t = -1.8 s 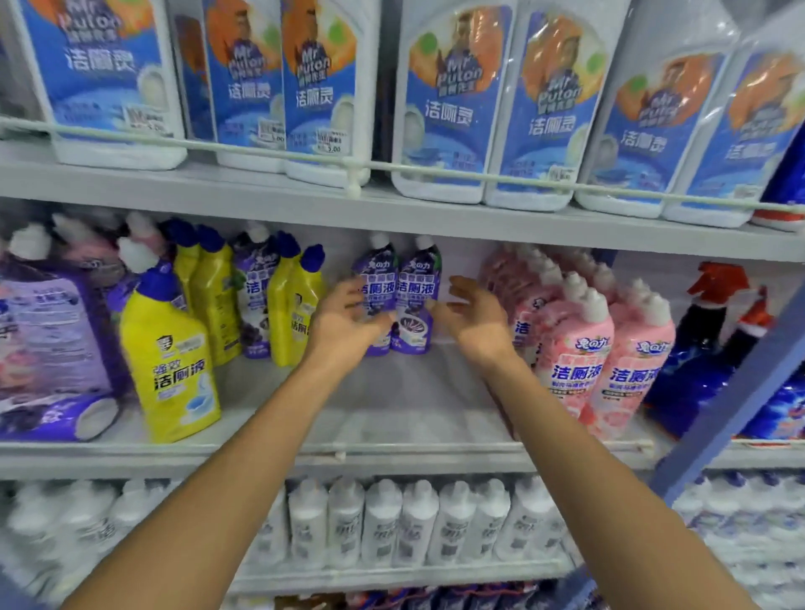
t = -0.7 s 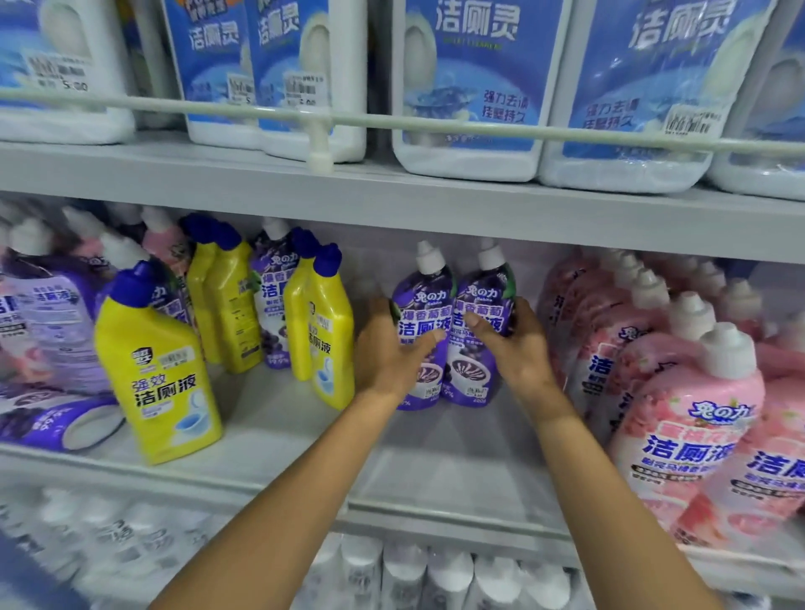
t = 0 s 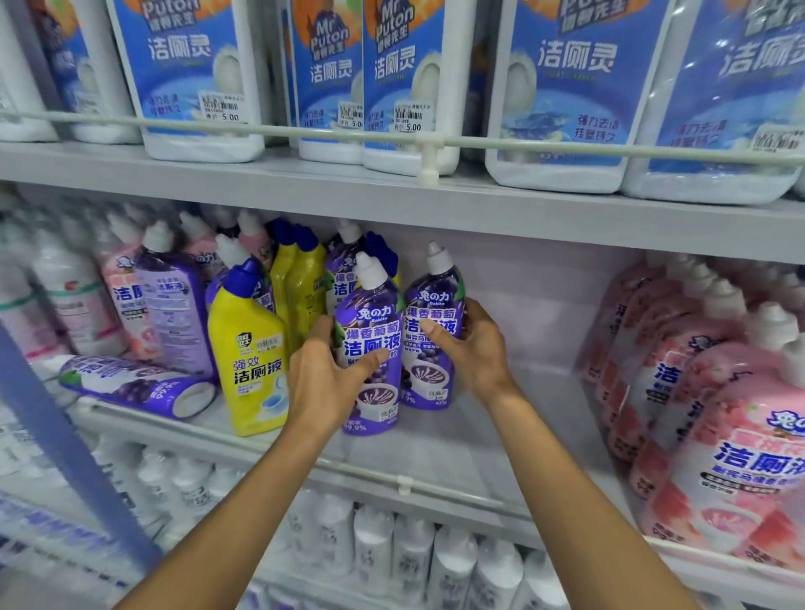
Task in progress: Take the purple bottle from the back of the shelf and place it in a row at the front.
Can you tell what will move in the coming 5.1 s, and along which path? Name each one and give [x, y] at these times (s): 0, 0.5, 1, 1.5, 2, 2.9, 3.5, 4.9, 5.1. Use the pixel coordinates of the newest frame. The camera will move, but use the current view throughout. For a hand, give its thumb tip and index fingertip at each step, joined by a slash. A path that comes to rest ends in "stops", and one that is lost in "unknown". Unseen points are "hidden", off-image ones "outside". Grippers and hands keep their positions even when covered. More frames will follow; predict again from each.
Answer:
purple toilet cleaner bottle: [370, 352] [353, 354] [339, 347] [379, 355] [345, 340] [420, 319] [429, 307] [422, 290] [422, 290]
purple toilet cleaner bottle: [431, 333] [431, 322] [422, 305] [417, 301] [402, 324] [475, 319] [485, 312] [460, 302] [460, 302]
left hand: [386, 350]/[351, 334] [371, 354]/[331, 338] [355, 346]/[319, 333] [395, 357]/[359, 339] [362, 340]/[326, 331] [430, 321]/[411, 296] [435, 305]/[423, 286] [413, 322]/[407, 310] [390, 326]/[380, 312]
right hand: [424, 325]/[441, 310] [426, 298]/[450, 297] [415, 286]/[438, 280] [407, 291]/[430, 282] [394, 322]/[414, 303] [472, 312]/[490, 297] [484, 305]/[503, 291] [485, 302]/[518, 286] [461, 301]/[484, 290]

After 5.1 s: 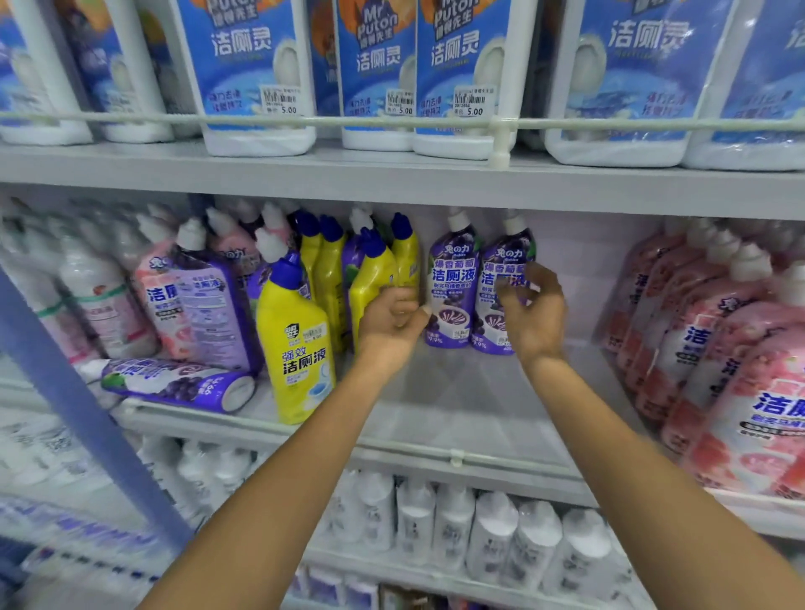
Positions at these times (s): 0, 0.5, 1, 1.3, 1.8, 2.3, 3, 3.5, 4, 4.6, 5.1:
purple toilet cleaner bottle: [211, 302] [211, 302] [211, 302] [206, 309] [206, 309] [191, 294] [153, 329] [337, 356] [422, 342] [420, 332] [423, 331]
purple toilet cleaner bottle: [355, 254] [355, 254] [355, 254] [348, 267] [351, 276] [349, 292] [345, 323] [442, 348] [482, 334] [483, 332] [504, 327]
left hand: [426, 309]/[413, 296] [248, 262]/[233, 240] [197, 227]/[177, 220] [203, 230]/[189, 226] [208, 240]/[198, 243] [172, 223]/[158, 209] [145, 242]/[126, 210] [347, 264]/[331, 231] [435, 277]/[425, 252] [436, 321]/[417, 267] [430, 348]/[414, 316]
right hand: [490, 281]/[511, 269] [357, 250]/[377, 229] [332, 211]/[351, 215] [336, 203]/[348, 223] [344, 210]/[352, 217] [333, 217]/[344, 209] [344, 243]/[347, 232] [446, 271]/[450, 252] [478, 267]/[490, 245] [476, 313]/[493, 299] [500, 326]/[526, 309]

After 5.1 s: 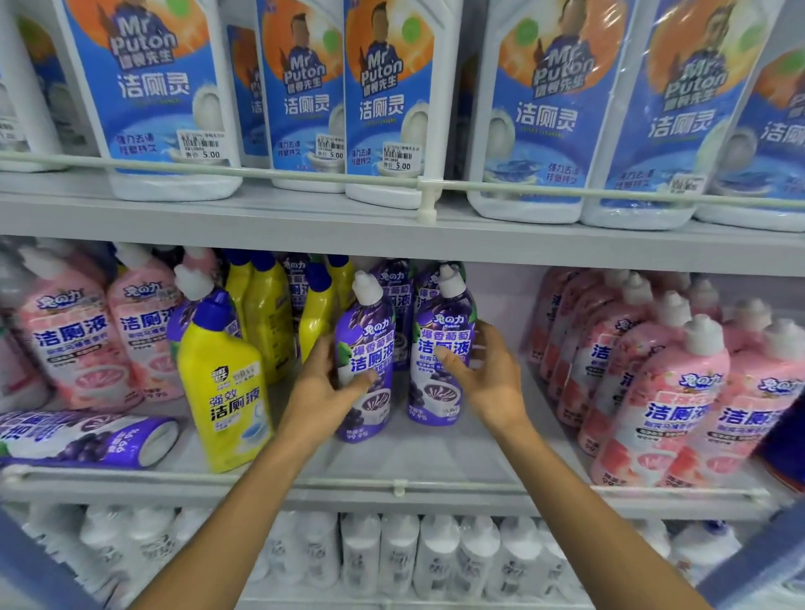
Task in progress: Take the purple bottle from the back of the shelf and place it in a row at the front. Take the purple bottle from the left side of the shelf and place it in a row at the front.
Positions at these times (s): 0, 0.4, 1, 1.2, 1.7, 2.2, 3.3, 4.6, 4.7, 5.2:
purple toilet cleaner bottle: [365, 362] [380, 349] [389, 322] [388, 320] [387, 323] [378, 304] stops
purple toilet cleaner bottle: [441, 352] [442, 346] [441, 323] [440, 322] [440, 323] [428, 310] stops
purple toilet cleaner bottle: [78, 440] [78, 440] [78, 440] [78, 440] [78, 440] [78, 440] [78, 440] [131, 430] [129, 430] [123, 423]
purple toilet cleaner bottle: [184, 321] [184, 321] [184, 321] [184, 321] [184, 321] [184, 321] [184, 321] [192, 337] stops
left hand: [372, 378]/[354, 347] [378, 396]/[365, 375] [398, 371]/[368, 344] [396, 371]/[367, 343] [392, 359]/[373, 344] [348, 390]/[319, 364] [40, 397]/[13, 408] [90, 403]/[38, 415] [87, 404]/[42, 411] [72, 400]/[27, 401]
right hand: [438, 352]/[461, 334] [415, 374]/[451, 358] [421, 349]/[452, 335] [423, 351]/[454, 335] [425, 354]/[450, 340] [381, 375]/[401, 347] [172, 284]/[173, 285] [171, 291]/[194, 275] [176, 291]/[195, 277] [170, 292]/[190, 271]

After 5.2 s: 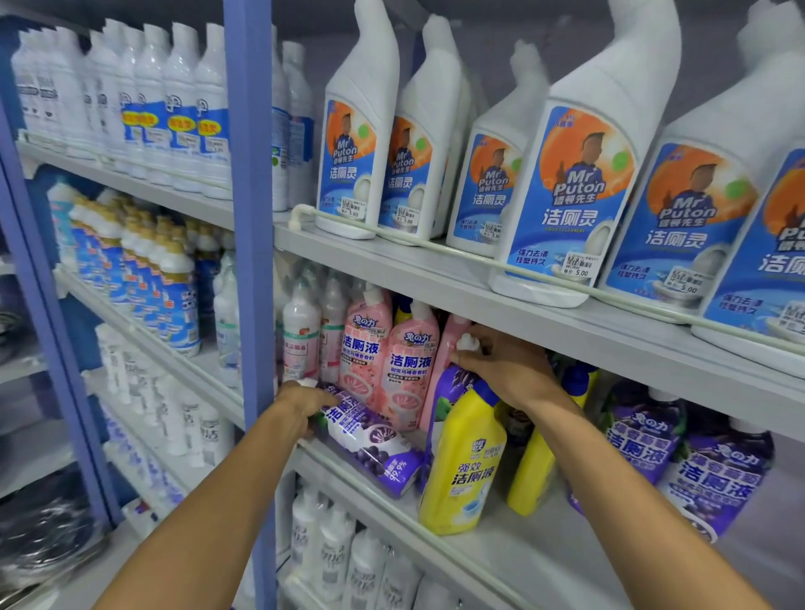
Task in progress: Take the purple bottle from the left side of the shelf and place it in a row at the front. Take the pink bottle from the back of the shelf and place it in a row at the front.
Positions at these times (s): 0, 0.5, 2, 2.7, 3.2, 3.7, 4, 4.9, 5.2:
purple toilet cleaner bottle: [365, 438] [372, 414] [622, 526] [624, 494] [627, 471] [627, 470] [631, 469] [634, 462] [634, 462]
purple toilet cleaner bottle: [449, 392] [449, 389] [730, 585] [724, 544] [705, 513] [702, 513] [703, 511] [720, 497] [720, 497]
left hand: [342, 404]/[316, 391] [369, 380]/[352, 354] [645, 505]/[633, 446] [607, 546]/[603, 513] [610, 513]/[600, 480] [612, 504]/[603, 480] [616, 510]/[605, 481] [519, 543]/[497, 479] [443, 503]/[425, 434]
right hand: [450, 352]/[462, 337] [447, 325]/[460, 307] [736, 468]/[758, 470] [701, 569]/[731, 550] [687, 532]/[719, 513] [686, 534]/[722, 511] [684, 534]/[720, 511] [548, 522]/[578, 478] [487, 482]/[515, 436]

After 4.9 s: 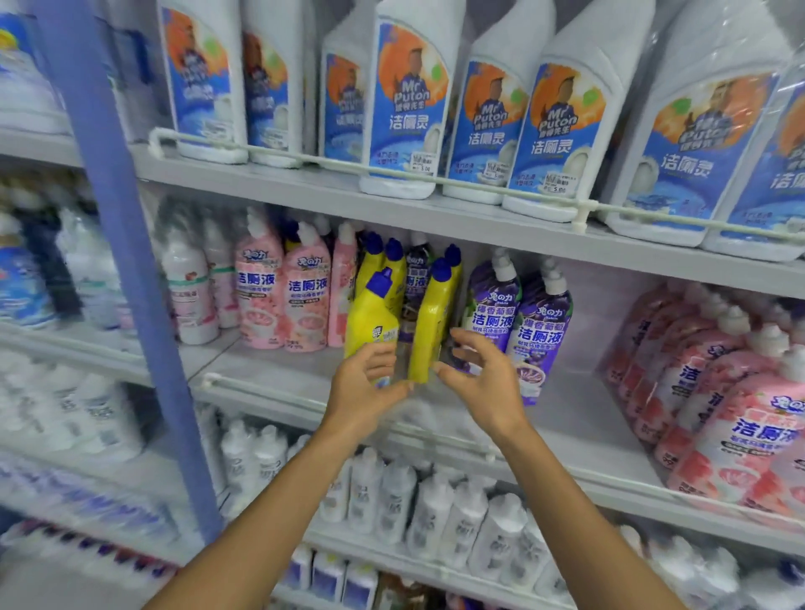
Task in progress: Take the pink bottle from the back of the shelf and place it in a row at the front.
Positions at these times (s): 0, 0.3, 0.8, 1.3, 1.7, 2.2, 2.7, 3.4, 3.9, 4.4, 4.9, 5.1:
pink toilet cleaner bottle: [259, 283] [259, 283] [259, 283] [259, 283] [259, 283] [259, 284] [263, 293] [298, 320] [416, 355] [528, 370] [517, 363] [517, 361]
pink toilet cleaner bottle: [306, 291] [306, 291] [306, 291] [306, 291] [306, 291] [303, 287] [315, 293] [427, 324] [516, 373] [601, 382] [611, 376] [608, 371]
left hand: [412, 385]/[391, 350] [352, 372]/[329, 329] [333, 302]/[310, 269] [311, 236]/[295, 217] [268, 242]/[251, 221] [266, 258]/[246, 242] [277, 278]/[257, 261] [309, 308]/[296, 276] [435, 340]/[420, 305] [550, 362]/[527, 321] [535, 408]/[513, 367] [537, 406]/[506, 374]
right hand: [430, 366]/[447, 334] [383, 350]/[400, 314] [401, 277]/[412, 257] [379, 236]/[399, 245] [338, 239]/[349, 242] [297, 255]/[299, 232] [317, 269]/[317, 247] [433, 283]/[443, 280] [526, 326]/[519, 309] [607, 347]/[614, 314] [585, 417]/[613, 387] [567, 410]/[623, 406]

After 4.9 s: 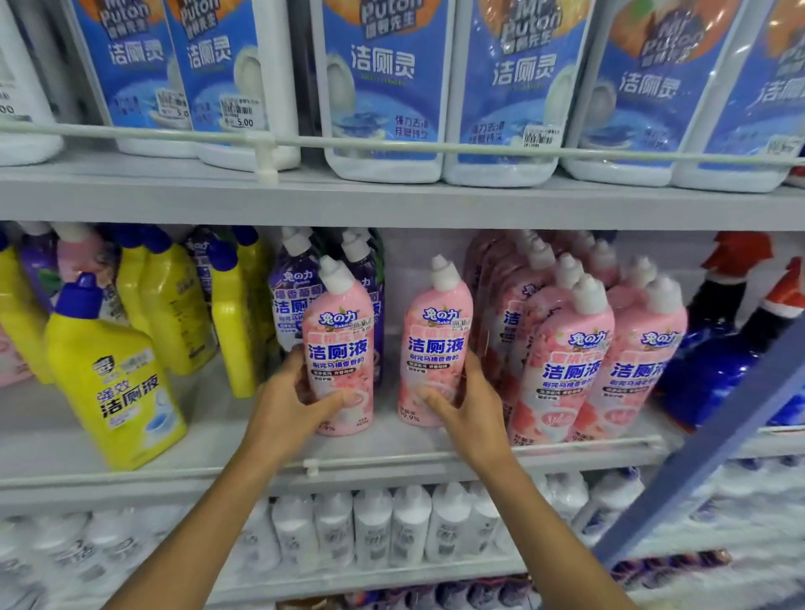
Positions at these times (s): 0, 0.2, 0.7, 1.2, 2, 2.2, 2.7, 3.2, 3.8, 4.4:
pink toilet cleaner bottle: [338, 352] [340, 348] [346, 340] [348, 335] [351, 335] [356, 338] [429, 337] [449, 304] [446, 300] [397, 329]
pink toilet cleaner bottle: [434, 346] [435, 339] [446, 295] [442, 278] [441, 285] [433, 273] stops
left hand: [357, 403]/[332, 359] [361, 400]/[326, 369] [367, 385]/[330, 371] [368, 387]/[332, 366] [368, 383]/[330, 365] [374, 383]/[339, 369] [390, 389]/[372, 356] [317, 409]/[295, 367] [228, 442]/[192, 382] [59, 469]/[17, 414]
right hand: [419, 395]/[447, 352] [403, 391]/[465, 367] [417, 342]/[452, 332] [410, 311]/[442, 306] [426, 327]/[451, 314] [424, 334]/[439, 323] [406, 365]/[450, 334] [421, 331]/[461, 314] [418, 332]/[456, 323] [196, 376]/[246, 333]

